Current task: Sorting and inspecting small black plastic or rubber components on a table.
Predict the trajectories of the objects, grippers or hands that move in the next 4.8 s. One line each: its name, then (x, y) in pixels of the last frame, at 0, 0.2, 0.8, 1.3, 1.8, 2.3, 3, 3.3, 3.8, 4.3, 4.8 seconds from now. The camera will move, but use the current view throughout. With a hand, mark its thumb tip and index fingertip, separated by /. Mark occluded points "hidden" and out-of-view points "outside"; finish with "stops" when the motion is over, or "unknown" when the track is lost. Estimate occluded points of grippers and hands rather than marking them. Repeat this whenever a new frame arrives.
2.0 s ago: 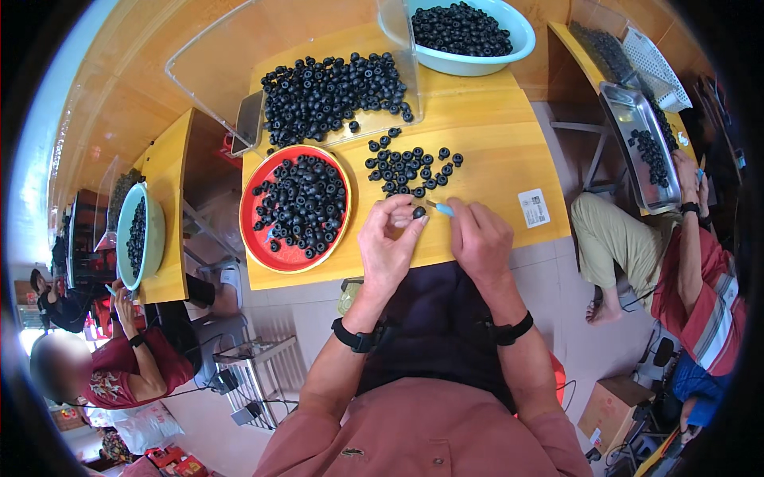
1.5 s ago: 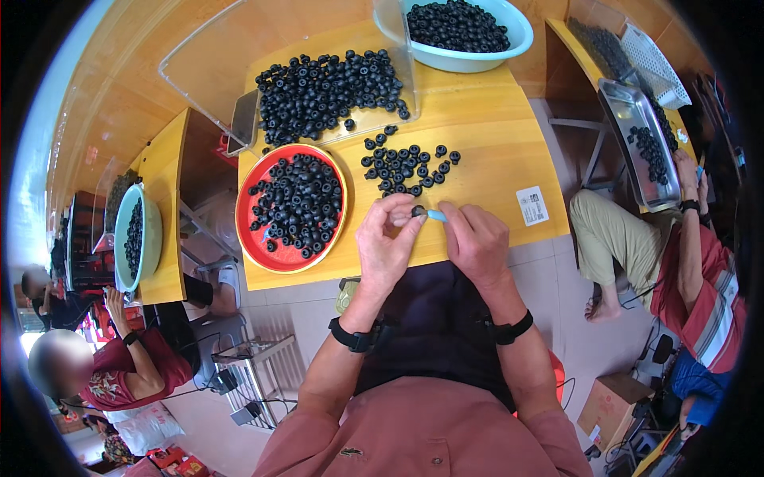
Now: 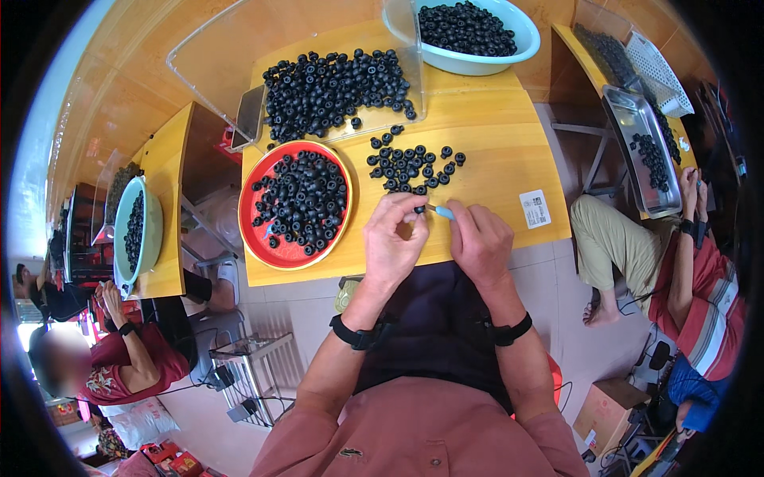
small black ring: (419, 210) (420, 209) (423, 211) (400, 218) hidden hidden hidden hidden hidden hidden hidden
small black ring: hidden hidden hidden (405, 201) (406, 203) (411, 206) (418, 209) (420, 211) (414, 209) hidden hidden
left hand: (419, 218)/(423, 196) (423, 217)/(421, 194) (425, 218)/(417, 195) (401, 223)/(398, 211) (405, 215)/(404, 201) (414, 213)/(410, 200) (419, 213)/(411, 197) (423, 217)/(416, 200) (420, 216)/(410, 199) (340, 200)/(335, 180) (391, 203)/(387, 189)

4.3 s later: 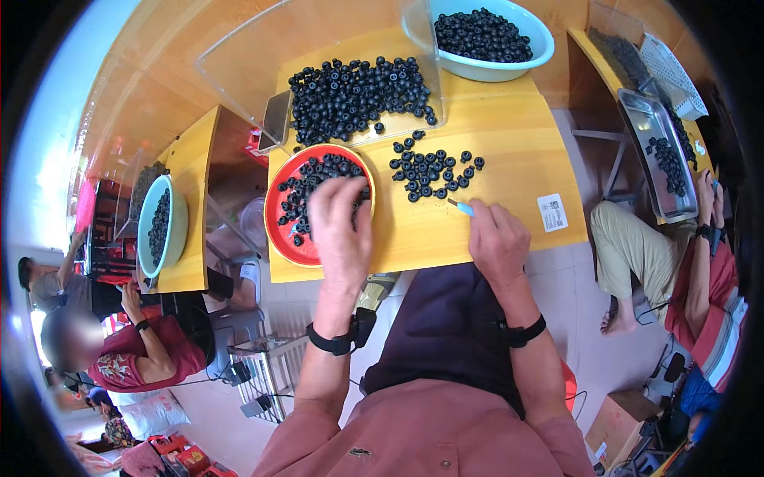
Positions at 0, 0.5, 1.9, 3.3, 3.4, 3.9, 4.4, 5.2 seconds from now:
small black ring: (413, 197) (409, 199) (433, 200) (444, 211) (441, 211) (375, 217) hidden hidden
small black ring: (426, 192) (426, 192) (426, 192) (426, 192) (426, 192) (426, 192) (430, 198) (435, 208)
left hand: (362, 201)/(357, 181) (412, 206)/(407, 192) (437, 208)/(430, 193) (444, 218)/(431, 201) (443, 219)/(429, 203) (381, 220)/(374, 208) (413, 205)/(416, 188) (440, 213)/(429, 199)

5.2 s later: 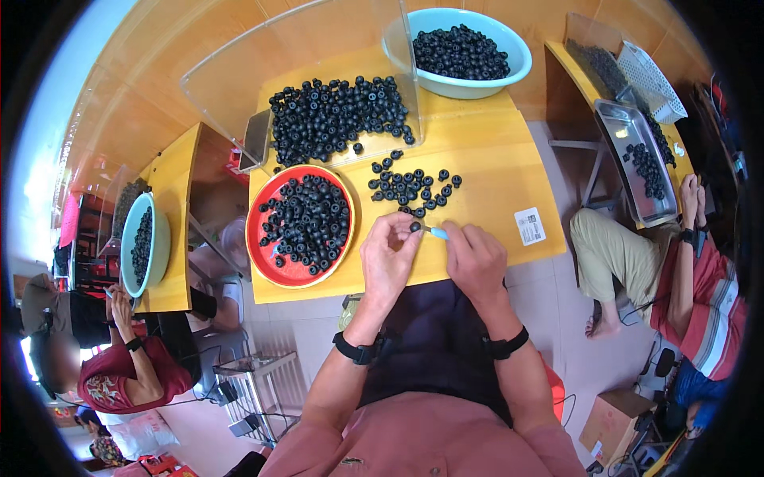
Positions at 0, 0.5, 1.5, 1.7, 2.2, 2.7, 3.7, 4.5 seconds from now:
small black ring: (414, 227) (420, 231) (400, 237) (407, 229) (414, 229) (420, 231) hidden hidden
left hand: (419, 231)/(408, 218) (422, 236)/(413, 219) (410, 242)/(398, 234) (415, 235)/(409, 219) (419, 234)/(412, 215) (420, 238)/(414, 217) (327, 227)/(323, 213) (411, 228)/(407, 217)

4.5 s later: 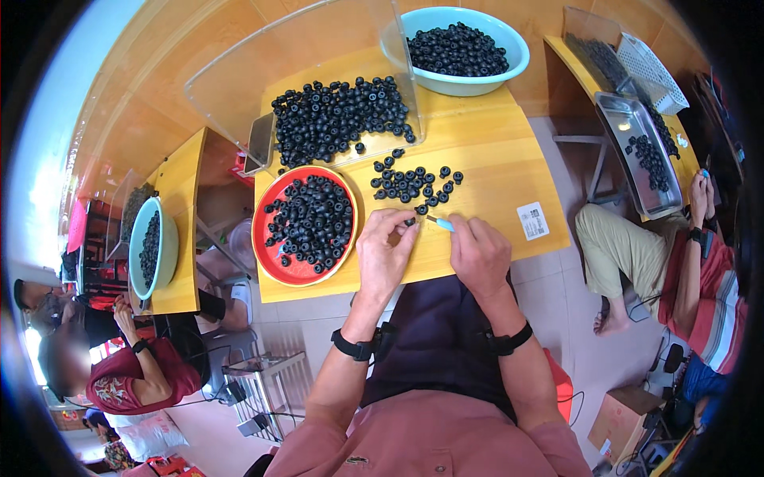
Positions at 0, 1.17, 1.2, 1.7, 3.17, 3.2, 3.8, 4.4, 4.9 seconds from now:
small black ring: (421, 210) (421, 210) (421, 210) (421, 210) (423, 223) (423, 224) (425, 225) hidden hidden
left hand: (415, 225)/(411, 215) (424, 236)/(412, 216) (424, 236)/(411, 216) (411, 238)/(406, 228) (425, 227)/(415, 210) (426, 228)/(417, 210) (428, 231)/(415, 207) (400, 237)/(399, 226) (333, 227)/(328, 201)

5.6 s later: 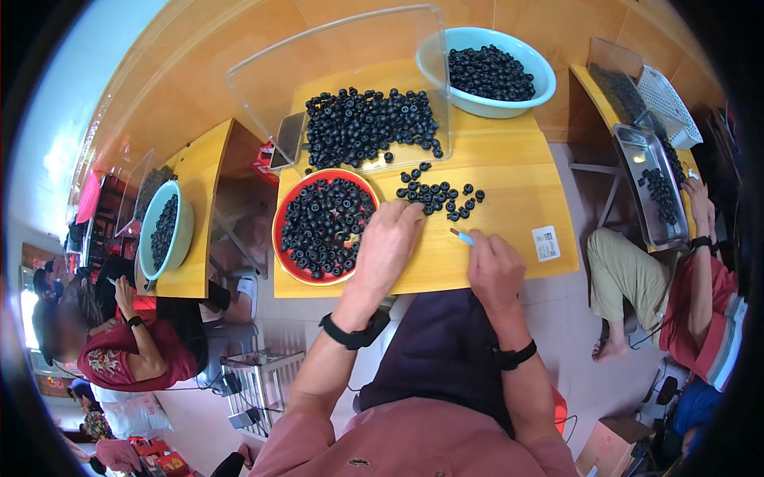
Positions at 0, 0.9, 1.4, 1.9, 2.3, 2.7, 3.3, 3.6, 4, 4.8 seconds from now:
small black ring: hidden (424, 232) (435, 237) (442, 241) (440, 241) (434, 240) hidden hidden hidden hidden
small black ring: hidden hidden hidden hidden hidden hidden hidden (433, 213) (435, 223) (443, 240)
left hand: (419, 224)/(419, 206) (426, 237)/(427, 222) (441, 243)/(436, 232) (443, 246)/(439, 227) (446, 248)/(439, 228) (436, 246)/(435, 235) (426, 213)/(432, 199) (428, 220)/(428, 207) (438, 231)/(437, 217) (444, 245)/(438, 230)

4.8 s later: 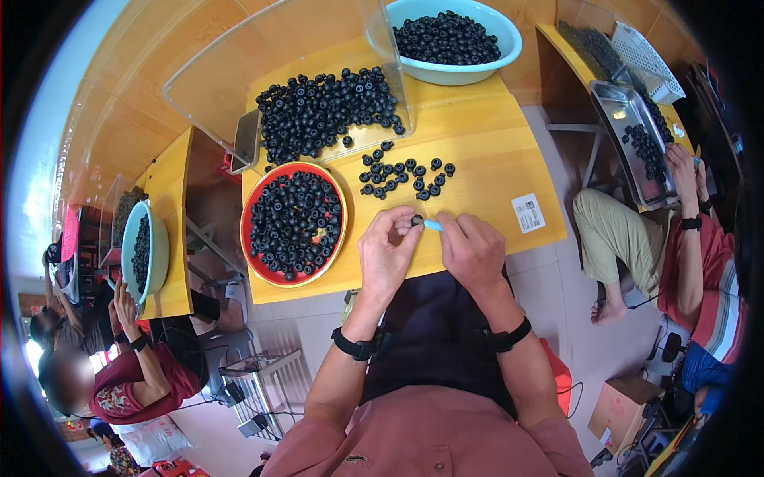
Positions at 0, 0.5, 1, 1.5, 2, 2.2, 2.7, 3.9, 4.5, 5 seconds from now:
small black ring: (366, 190) (366, 190) (366, 190) (385, 202) (403, 213) (408, 216) (415, 220) (352, 219) hidden hidden
small black ring: (380, 193) (380, 193) (380, 193) (380, 193) (380, 193) (380, 193) (380, 193) (380, 193) (381, 194) (400, 213)
left hand: (419, 226)/(410, 211) (416, 226)/(403, 210) (335, 216)/(332, 205) (367, 199)/(371, 187) (407, 220)/(400, 209) (411, 222)/(405, 210) (417, 226)/(410, 207) (352, 226)/(348, 213) (383, 198)/(373, 188) (405, 220)/(398, 204)

